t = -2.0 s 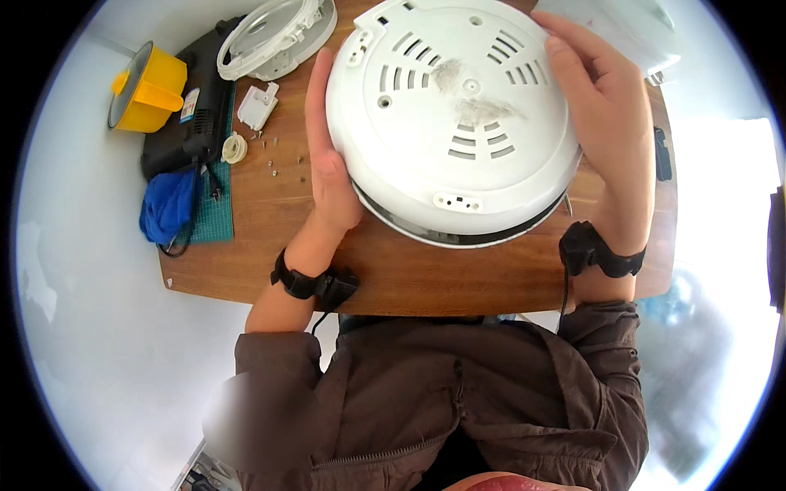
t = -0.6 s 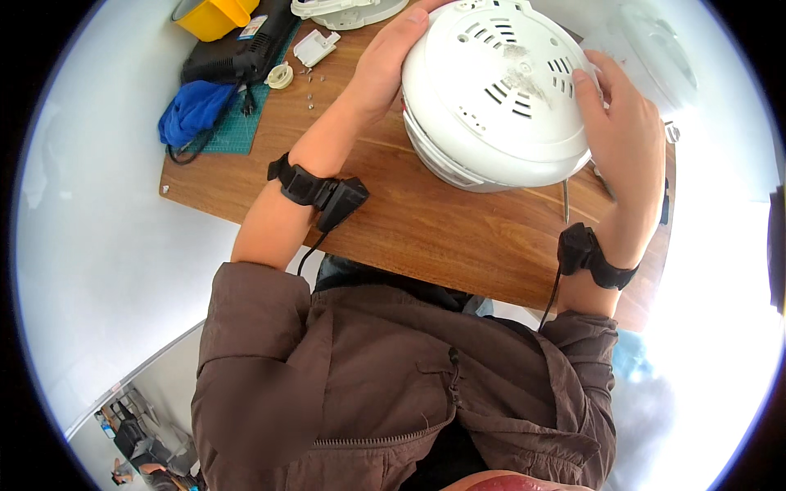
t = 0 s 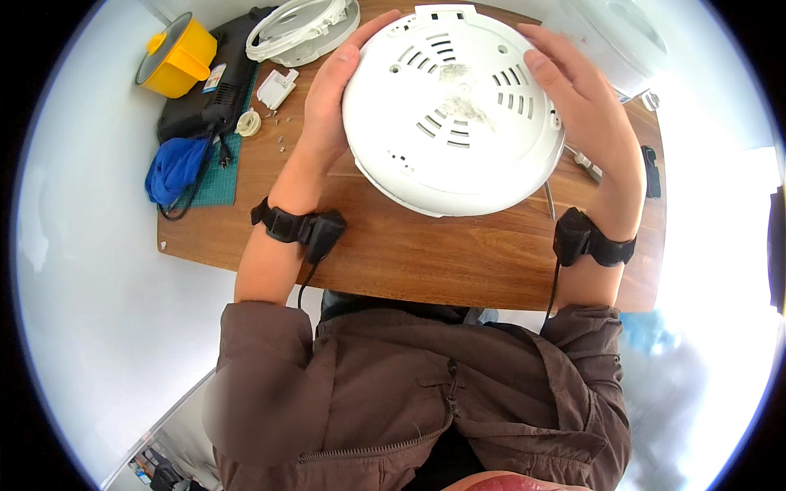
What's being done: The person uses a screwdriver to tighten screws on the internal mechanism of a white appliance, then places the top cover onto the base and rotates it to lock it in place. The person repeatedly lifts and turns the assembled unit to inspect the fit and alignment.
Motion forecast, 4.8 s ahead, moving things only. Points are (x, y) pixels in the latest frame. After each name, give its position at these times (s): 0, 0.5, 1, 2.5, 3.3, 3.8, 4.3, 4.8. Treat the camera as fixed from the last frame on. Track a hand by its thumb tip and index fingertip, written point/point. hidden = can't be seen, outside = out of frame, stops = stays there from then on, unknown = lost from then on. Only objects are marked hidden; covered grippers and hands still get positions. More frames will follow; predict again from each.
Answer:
white round vented cooker base cover: (453, 106) (461, 110) (469, 101) (482, 75) (426, 111) (435, 109) (455, 108) (456, 96)
white floral rice cooker body: (418, 210) hidden hidden hidden (513, 113) (518, 118) (523, 91) hidden
left hand: (353, 45)/(397, 17) (365, 36)/(405, 16) (367, 52)/(385, 24) (373, 48)/(382, 22) (360, 48)/(377, 21) (376, 34)/(389, 14) (400, 32)/(410, 20) (381, 43)/(389, 21)
right hand: (532, 51)/(522, 33) (547, 46)/(508, 29) (551, 65)/(516, 43) (591, 70)/(532, 34) (575, 71)/(531, 51) (568, 73)/(543, 49) (556, 75)/(532, 53) (562, 76)/(535, 53)

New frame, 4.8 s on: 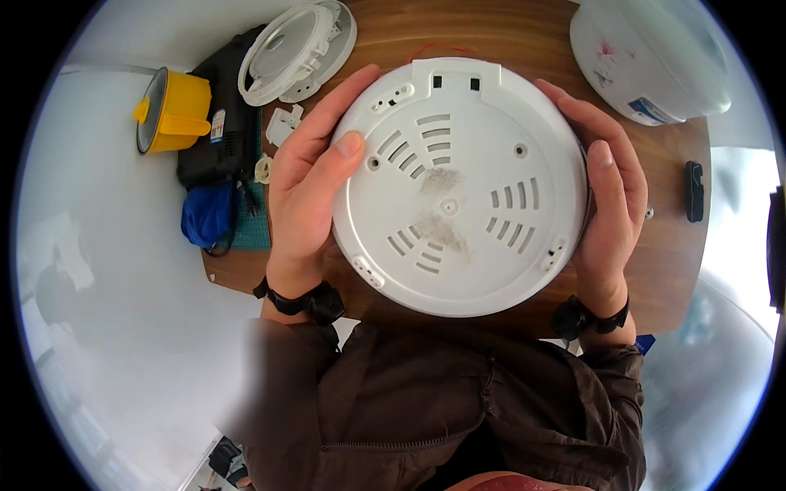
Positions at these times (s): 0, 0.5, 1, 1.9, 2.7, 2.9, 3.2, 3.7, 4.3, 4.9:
white round vented cooker base cover: (457, 190) (459, 197) (464, 198) (454, 198) (455, 167) (446, 166) (455, 158) (462, 167) (433, 143) (451, 181)
white floral rice cooker body: hidden hidden hidden (550, 171) (479, 217) (467, 209) (459, 210) (468, 227) (448, 241) (448, 241)
left hand: (359, 134)/(369, 73) (368, 157)/(365, 89) (364, 158)/(365, 93) (352, 167)/(349, 102) (347, 100)/(362, 62) (346, 83)/(390, 57) (344, 91)/(380, 45) (351, 101)/(383, 45) (319, 119)/(321, 36) (307, 129)/(333, 64)
right hand: (597, 142)/(564, 98) (577, 154)/(555, 93) (565, 154)/(549, 95) (615, 125)/(555, 80) (586, 98)/(535, 56) (560, 157)/(529, 66) (539, 167)/(531, 77) (573, 210)/(552, 62) (532, 218)/(552, 57) (584, 189)/(555, 65)

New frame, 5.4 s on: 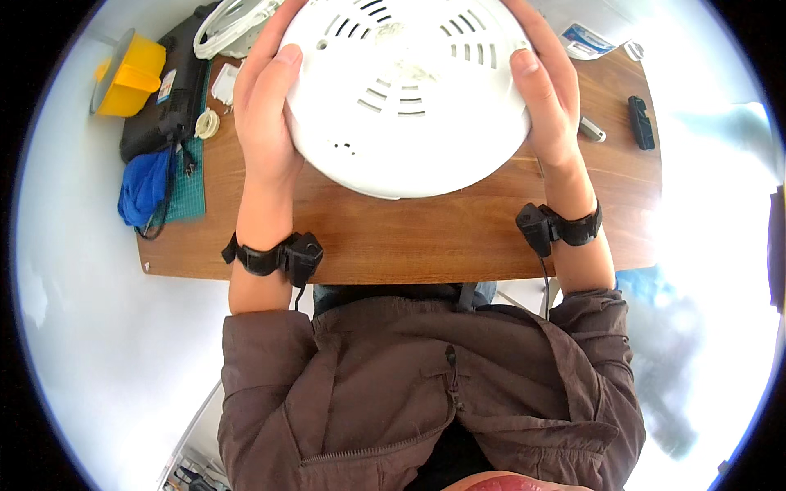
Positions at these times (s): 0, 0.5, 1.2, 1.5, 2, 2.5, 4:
left hand: (284, 51)/(307, 2) (297, 42)/outside (309, 49)/outside (296, 50)/outside (273, 49)/outside (270, 53)/outside (302, 56)/outside
right hand: (526, 53)/outside (531, 52)/outside (536, 54)/outside (525, 54)/outside (538, 60)/outside (552, 65)/outside (525, 17)/outside

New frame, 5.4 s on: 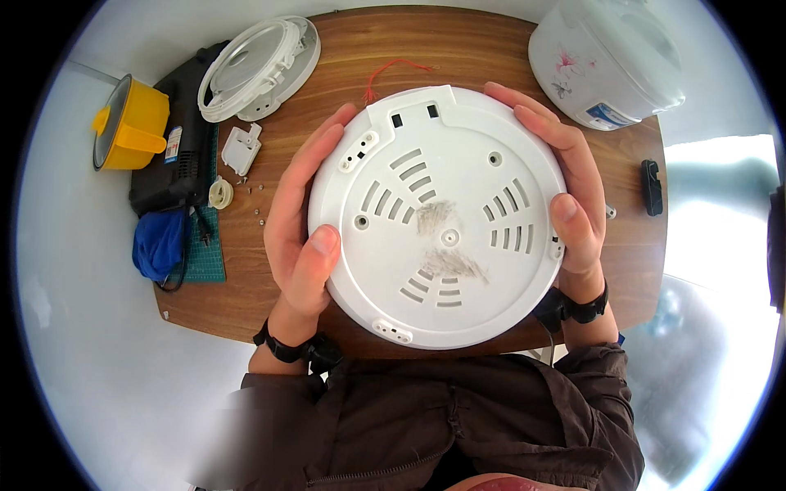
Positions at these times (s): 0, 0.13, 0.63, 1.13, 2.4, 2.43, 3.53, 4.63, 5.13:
white round vented cooker base cover: (440, 221) (437, 222) (429, 231) (439, 230) (461, 214) (458, 215) (395, 227) (455, 291) (449, 290)
white floral rice cooker body: hidden hidden hidden (360, 319) (376, 307) (372, 307) (493, 147) (476, 168) (467, 168)
left hand: (333, 228)/(338, 123) (327, 230)/(336, 122) (336, 214)/(350, 119) (322, 184)/(352, 105) (387, 213)/(362, 122) (382, 215)/(362, 124) (289, 209)/(308, 140) (408, 311)/(369, 158) (425, 300)/(381, 175)
right hand: (570, 201)/(514, 111) (563, 204)/(514, 115) (525, 272)/(521, 143) (555, 240)/(529, 144) (573, 226)/(565, 122) (575, 228)/(573, 121) (463, 331)/(570, 163) (501, 343)/(560, 182) (517, 329)/(557, 184)

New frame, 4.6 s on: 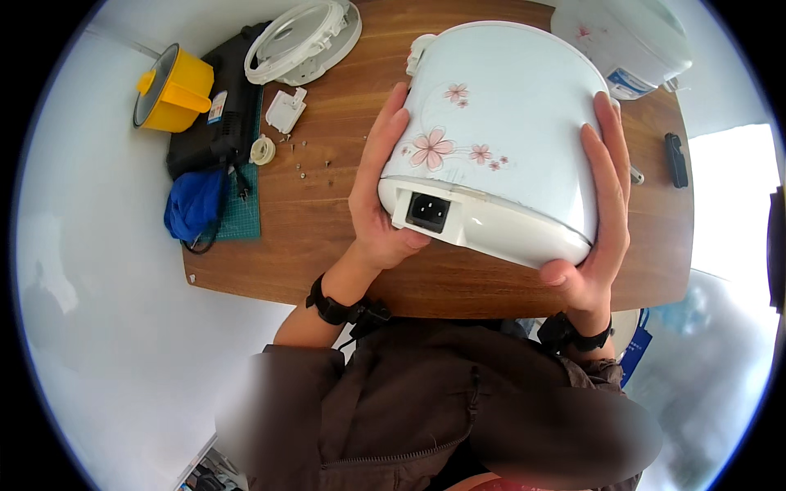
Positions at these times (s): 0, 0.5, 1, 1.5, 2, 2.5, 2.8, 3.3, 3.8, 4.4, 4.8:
white round vented cooker base cover: (485, 226) (480, 228) (486, 221) (485, 206) (459, 155) (467, 105) (486, 102) (505, 117) (490, 121) (492, 128) (499, 144)
white floral rice cooker body: (504, 117) (492, 118) (490, 113) (487, 101) (479, 41) hidden hidden hidden hidden hidden hidden
left hand: (437, 249)/(403, 105) (455, 243)/(414, 119) (456, 248)/(418, 119) (453, 240)/(404, 100) (381, 153)/(360, 70) (377, 47)/(377, 24) (409, 35)/outside (439, 48)/outside (416, 61)/(418, 13) (414, 71)/(413, 23) (431, 99)/(440, 33)
right hand: (533, 284)/(583, 125) (550, 267)/(581, 131) (557, 258)/(583, 127) (569, 251)/(582, 120) (602, 119)/(585, 44) (593, 70)/(567, 45) (583, 69)/(553, 55) (582, 80)/(552, 68) (586, 91)/(555, 79) (592, 109)/(562, 97) (594, 110)/(564, 97)

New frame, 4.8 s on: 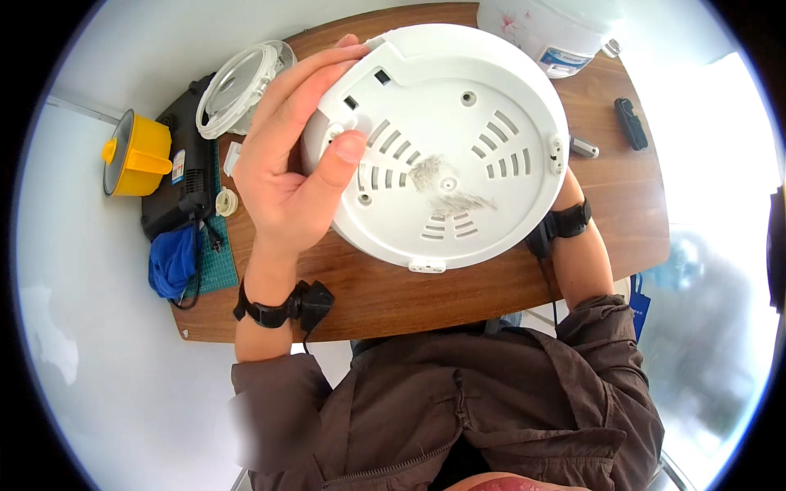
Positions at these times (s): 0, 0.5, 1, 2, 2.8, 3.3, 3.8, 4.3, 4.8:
white round vented cooker base cover: (442, 153) (437, 147) (438, 141) (352, 142) (361, 128) (364, 137) (388, 139) (418, 134) (428, 138)
white floral rice cooker body: hidden hidden hidden (476, 116) (492, 122) (498, 121) (512, 108) hidden hidden
left hand: (360, 128)/(356, 62) (339, 150)/(319, 56) (337, 141)/(318, 55) (461, 244)/(383, 114) (465, 179)/(388, 145) (501, 200)/(407, 92) (506, 237)/(456, 131) (509, 205)/(513, 148) (512, 208)/(514, 164)
right hand: (535, 97)/(504, 91) (529, 96)/(500, 92) (516, 92)/(489, 91) (520, 85)/(473, 92) (528, 103)/(480, 109) (530, 109)/(482, 106) (538, 112)/(488, 109) (549, 142)/(481, 133) (568, 153)/(512, 140)

